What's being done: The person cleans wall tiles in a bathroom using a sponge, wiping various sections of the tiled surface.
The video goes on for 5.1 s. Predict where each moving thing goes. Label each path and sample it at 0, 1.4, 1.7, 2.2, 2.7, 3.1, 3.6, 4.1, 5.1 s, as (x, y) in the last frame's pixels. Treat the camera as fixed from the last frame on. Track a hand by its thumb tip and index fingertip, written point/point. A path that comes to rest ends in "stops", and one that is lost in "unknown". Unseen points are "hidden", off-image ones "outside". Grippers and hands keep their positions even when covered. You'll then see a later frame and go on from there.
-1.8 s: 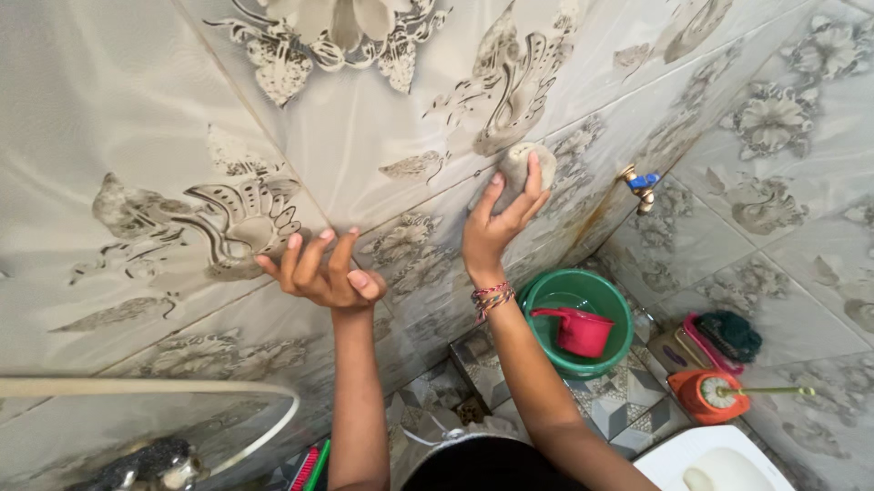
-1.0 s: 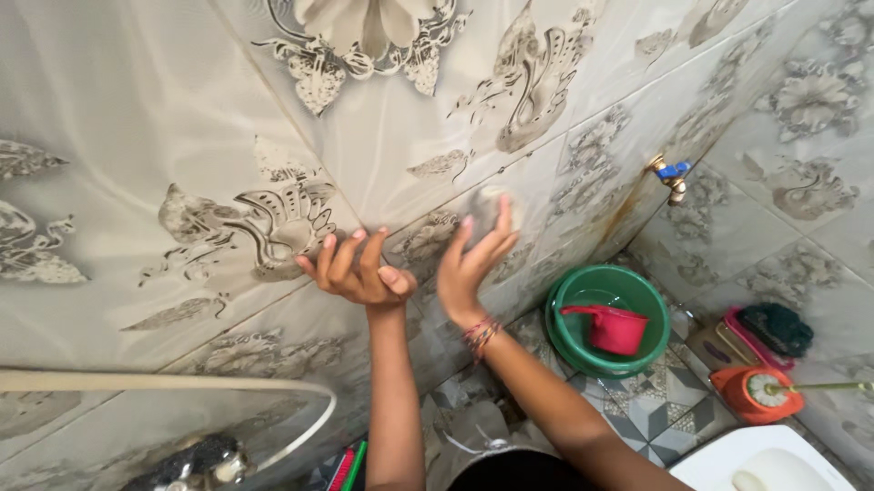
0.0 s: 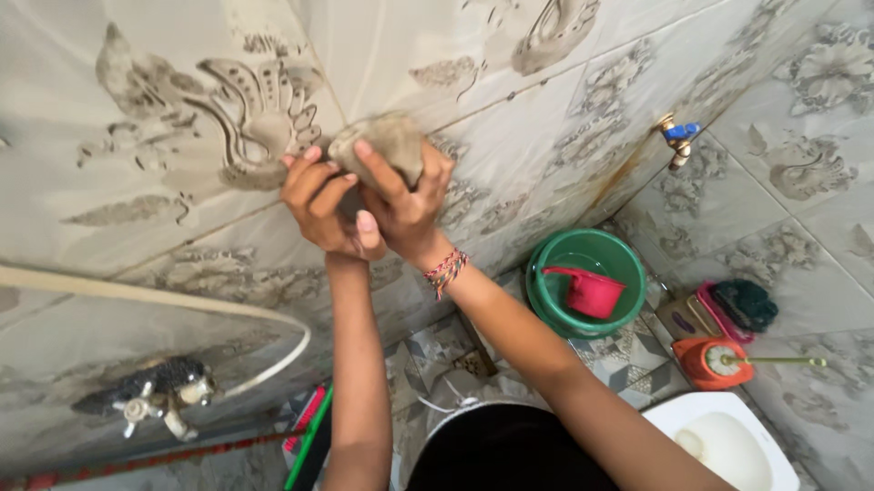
grey-beige sponge: (380, 150) (607, 116) (576, 102) (556, 202) (483, 189) (488, 240) (412, 233) (449, 287) (426, 312)
left hand: (364, 210)/(349, 175) (359, 224)/(349, 190) (358, 241)/(351, 212) (368, 239)/(364, 212) (374, 249)/(375, 223) (349, 297)/(353, 266) (347, 321)/(341, 291) (330, 322)/(319, 295) (371, 333)/(380, 296)
right hand: (370, 173)/(364, 150) (590, 114)/(637, 92) (539, 115)/(581, 83) (545, 200)/(581, 193) (462, 194)/(503, 179) (481, 238)/(516, 230) (388, 245)/(433, 227) (442, 281)/(475, 279) (426, 307)/(448, 309)

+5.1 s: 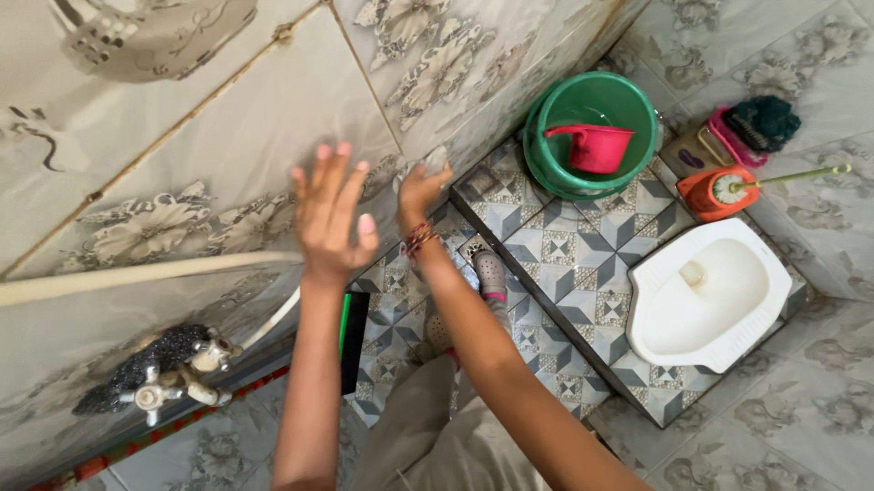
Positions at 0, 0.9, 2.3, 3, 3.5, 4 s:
grey-beige sponge: (425, 168) (498, 107) (517, 83) outside outside outside
left hand: (363, 205)/(360, 158) (388, 181)/(383, 148) (391, 184)/(371, 154) (353, 87)/(320, 45) (351, 92)/(314, 51) (350, 68)/(315, 25)
right hand: (423, 162)/(449, 159) (481, 117)/(515, 90) (520, 75)/(547, 57) outside (370, 22)/outside outside

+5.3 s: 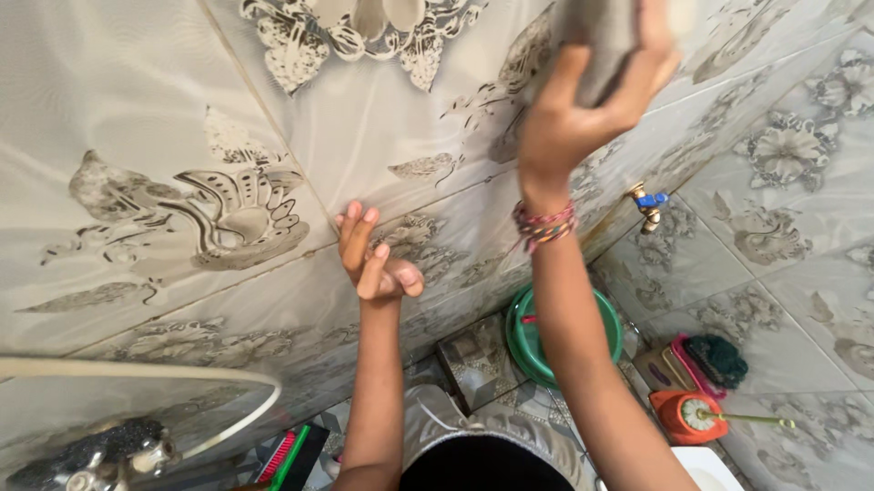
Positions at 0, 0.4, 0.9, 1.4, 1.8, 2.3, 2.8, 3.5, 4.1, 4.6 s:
grey-beige sponge: (617, 30) (471, 39) (347, 93) (426, 7) (326, 174) (341, 21) (468, 76) (313, 14) (325, 24) (206, 174)
left hand: (403, 269)/(380, 248) (407, 271)/(383, 251) (400, 291)/(375, 261) (317, 313)/(283, 265) (306, 299)/(271, 259) (296, 284)/(267, 256) (301, 277)/(277, 250) (306, 285)/(280, 253) (296, 290)/(281, 251) (148, 304)/(131, 233)
right hand: (572, 55)/(640, 13) (427, 89)/(445, 36) (318, 130)/(315, 86) (379, 72)/(380, 10) (319, 165)/(291, 163) (332, 74)/(327, 15) (440, 102)/(449, 58) (285, 73)/outside (314, 64)/(296, 12) (197, 170)/(149, 176)

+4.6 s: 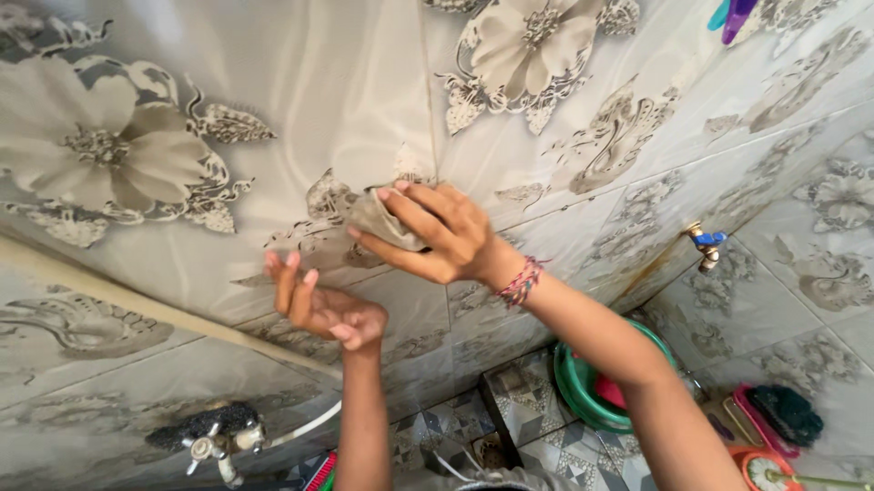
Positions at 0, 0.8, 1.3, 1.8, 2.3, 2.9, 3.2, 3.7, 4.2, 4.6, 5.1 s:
grey-beige sponge: (388, 220) (448, 206) (487, 212) (736, 125) (570, 195) (641, 156) (591, 193) (736, 146) (534, 210) (574, 217) (701, 192)
left hand: (333, 332)/(317, 275) (320, 316)/(297, 282) (478, 285)/(463, 254) (505, 277)/(486, 237) (505, 269)/(488, 232) (511, 268)/(490, 231) (508, 269)/(491, 233) (512, 265)/(486, 230) (508, 289)/(486, 251) (491, 297)/(474, 260) (492, 291)/(474, 257)
right hand: (375, 218)/(356, 224) (430, 211)/(419, 216) (501, 210)/(488, 193) (683, 140)/(726, 104) (563, 197)/(558, 191) (621, 166)/(651, 138) (552, 190)/(580, 182) (703, 157)/(748, 125) (518, 221)/(532, 204) (543, 223)/(569, 207) (670, 197)/(711, 172)

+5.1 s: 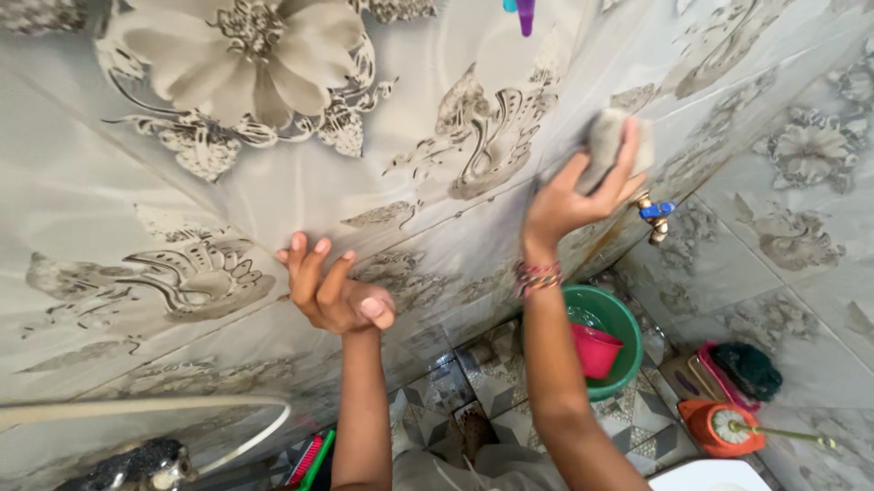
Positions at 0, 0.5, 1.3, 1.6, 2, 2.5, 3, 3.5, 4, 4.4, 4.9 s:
grey-beige sponge: (617, 147) (425, 237) (535, 221) (564, 254) (532, 262) (518, 303) (483, 320) (445, 367) (444, 370) (428, 394) (508, 344)
left hand: (362, 296)/(345, 253) (366, 311)/(351, 266) (406, 309)/(391, 277) (401, 313)/(391, 285) (413, 343)/(394, 304) (389, 383)/(370, 352) (388, 396)/(373, 364) (375, 405)/(369, 377) (362, 414)/(354, 380) (367, 415)/(356, 375) (368, 416)/(357, 383)
right hand: (584, 155)/(628, 122) (401, 234)/(397, 239) (504, 232)/(538, 208) (543, 259)/(571, 246) (528, 260)/(560, 247) (504, 303)/(533, 293) (455, 328)/(496, 311) (446, 361)/(468, 358) (414, 373)/(446, 357) (424, 392)/(448, 391) (493, 347)/(517, 333)

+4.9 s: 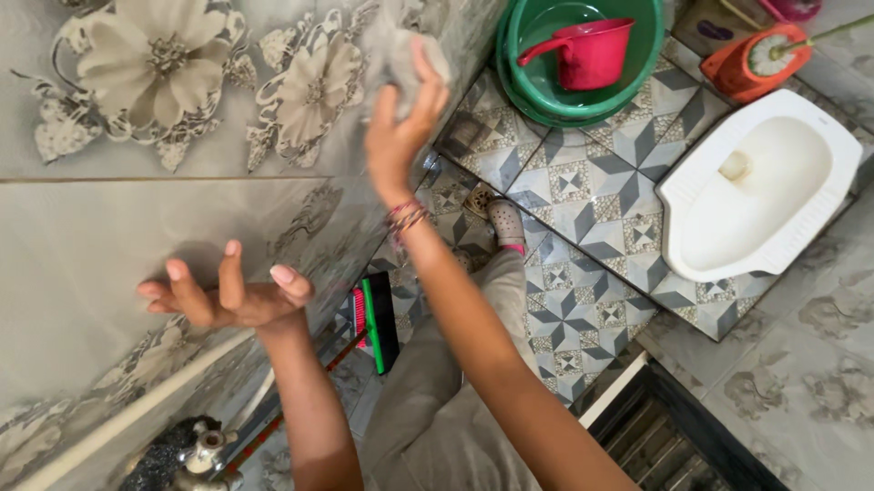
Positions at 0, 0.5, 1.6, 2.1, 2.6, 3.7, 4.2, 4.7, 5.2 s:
grey-beige sponge: (410, 68) (401, 44) (423, 79) (408, 139) outside outside outside outside (242, 99)
left hand: (273, 269)/(231, 248) (368, 171)/(342, 136) (359, 145)/(345, 117) (346, 147)/(342, 124) (304, 157)/(304, 139) (215, 125)/(136, 161) (230, 189)/(206, 190) (240, 238)/(228, 229) (243, 199)/(235, 185)
right hand: (395, 85)/(414, 45) (397, 68)/(425, 31) (405, 94)/(429, 56) (407, 121)/(426, 109) outside unknown

